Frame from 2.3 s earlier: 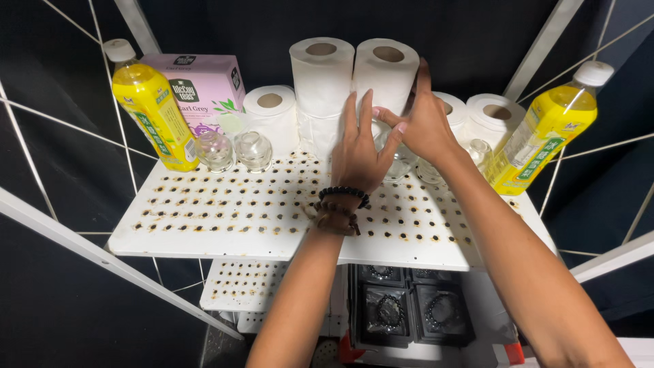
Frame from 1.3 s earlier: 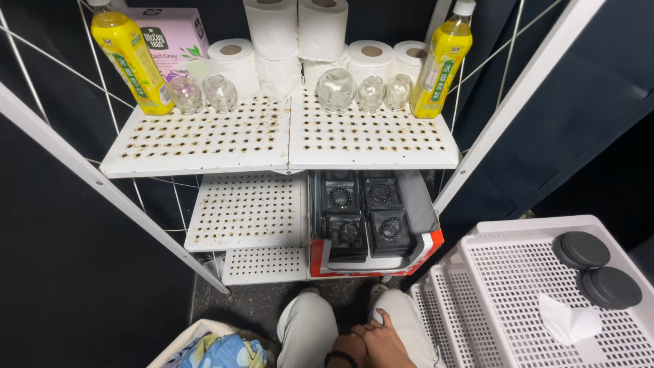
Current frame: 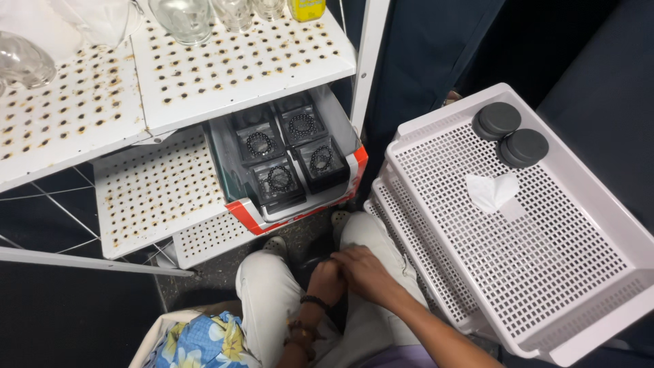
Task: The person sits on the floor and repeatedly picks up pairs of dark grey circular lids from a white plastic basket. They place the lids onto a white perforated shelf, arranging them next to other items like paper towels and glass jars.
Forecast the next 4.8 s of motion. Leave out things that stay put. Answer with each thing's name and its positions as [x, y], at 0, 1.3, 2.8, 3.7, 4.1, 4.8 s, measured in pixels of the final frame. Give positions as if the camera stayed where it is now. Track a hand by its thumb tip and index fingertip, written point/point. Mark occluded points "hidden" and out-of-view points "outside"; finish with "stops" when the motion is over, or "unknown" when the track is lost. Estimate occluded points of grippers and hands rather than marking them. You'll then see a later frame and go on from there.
dark grey round lid: [525, 145] [533, 147] [533, 152] [388, 126] [187, 81] [124, 70]
left hand: [346, 273]/[347, 274] [535, 163]/[513, 136] [534, 163]/[512, 147] [374, 133]/[363, 120] [169, 96]/[153, 81] [124, 91]/[109, 77]
right hand: [345, 269]/[333, 258] [523, 164]/[551, 141] [522, 174]/[551, 143] [392, 155]/[396, 107] [190, 109]/[182, 73] [121, 88]/[122, 65]

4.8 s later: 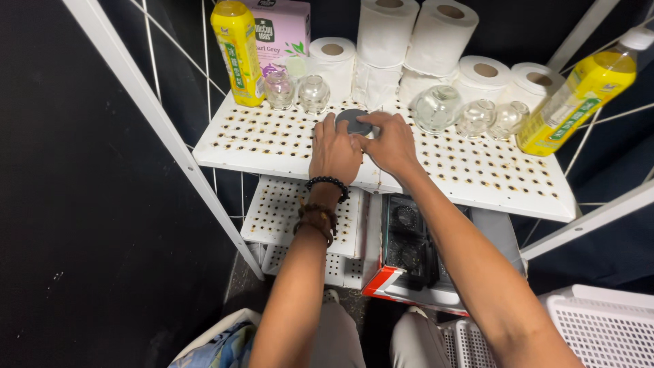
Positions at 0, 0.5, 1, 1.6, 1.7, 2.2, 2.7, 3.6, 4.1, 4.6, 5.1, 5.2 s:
left hand: [354, 141]/[347, 125] [351, 142]/[344, 125] [350, 141]/[342, 121] [346, 141]/[344, 137] [346, 140]/[344, 137] [348, 140]/[349, 141] [450, 219]/[470, 224] outside outside stops
right hand: [353, 138]/[361, 122] [358, 134]/[369, 122] [366, 131]/[366, 118] [379, 131]/[369, 135] [377, 138]/[368, 137] [522, 303]/[519, 291] outside outside outside stops

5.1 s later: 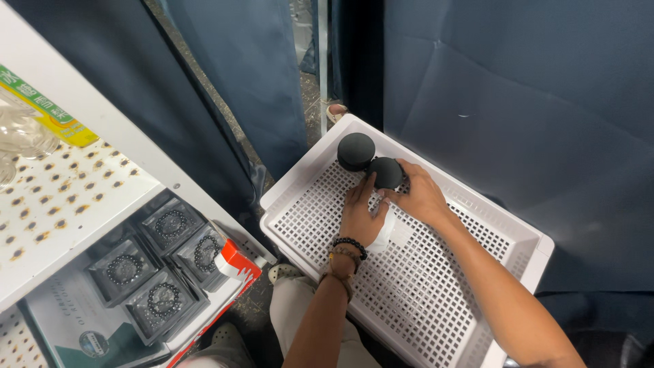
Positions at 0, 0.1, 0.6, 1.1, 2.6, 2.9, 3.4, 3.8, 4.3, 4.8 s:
dark grey round lid: [385, 173] [386, 174] [384, 175] [375, 181] outside outside outside outside stops
left hand: [386, 199]/[374, 173] [386, 199]/[374, 173] [383, 193]/[364, 170] [358, 184]/[354, 176] outside outside outside outside outside outside
right hand: [381, 193]/[399, 160] [381, 193]/[399, 160] [380, 196]/[397, 168] [379, 207]/[385, 171] outside outside outside outside outside outside

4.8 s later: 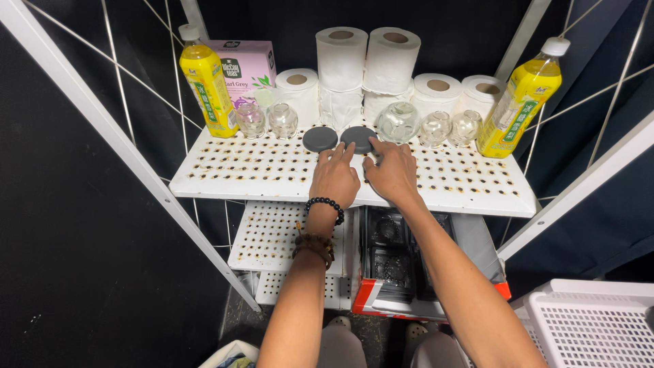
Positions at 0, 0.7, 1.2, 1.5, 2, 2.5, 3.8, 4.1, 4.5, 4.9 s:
left hand: [349, 169]/[352, 146] [363, 171]/[350, 146] [366, 170]/[349, 147] [366, 168]/[351, 153] [365, 168]/[352, 158] [365, 169]/[355, 162] outside outside outside/[629, 311] [653, 342]/[644, 321]
right hand: [369, 160]/[371, 140] [369, 160]/[372, 142] [371, 159]/[372, 153] [371, 159]/[371, 158] [375, 194]/[371, 185] [599, 312]/[593, 301] outside outside outside outside

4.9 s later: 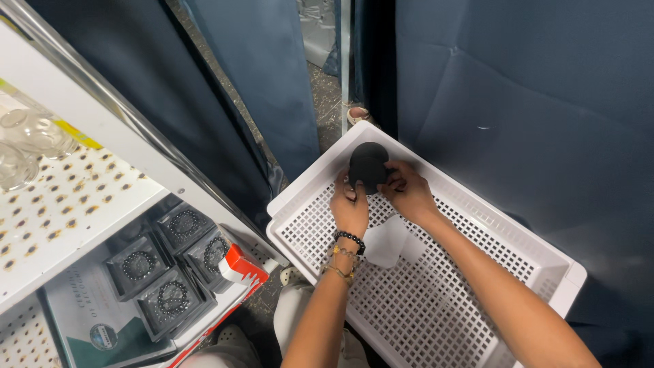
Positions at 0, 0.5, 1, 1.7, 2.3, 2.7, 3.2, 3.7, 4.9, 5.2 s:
dark grey round lid: [368, 172] [370, 180] [359, 185] [5, 353] outside outside outside outside outside outside
left hand: [355, 184]/[347, 172] [354, 188]/[354, 174] [362, 183]/[356, 190] [44, 304]/[67, 285] outside outside outside outside outside outside
right hand: [381, 188]/[385, 167] [382, 191]/[385, 173] [376, 186]/[374, 163] [78, 357]/[24, 299] outside outside outside outside outside outside

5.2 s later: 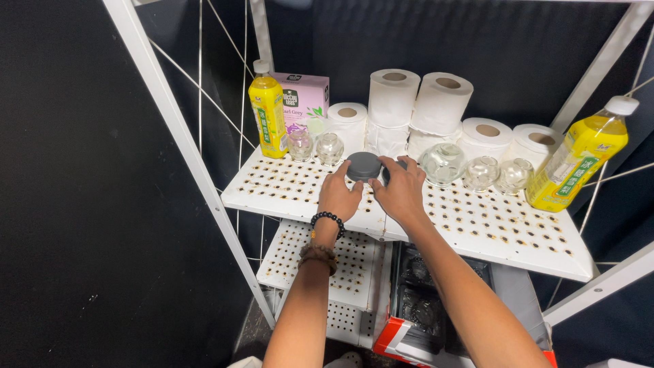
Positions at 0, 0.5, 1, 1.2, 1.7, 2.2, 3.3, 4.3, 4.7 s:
left hand: [357, 184]/[346, 165] [356, 182]/[344, 165] [353, 182]/[354, 181] [353, 190]/[356, 184] [373, 241]/[362, 218] [505, 327]/[520, 333] outside outside outside
right hand: [374, 182]/[379, 162] [377, 180]/[380, 162] [417, 219]/[407, 214] [458, 258]/[442, 239] [626, 363]/[620, 342] outside outside outside outside

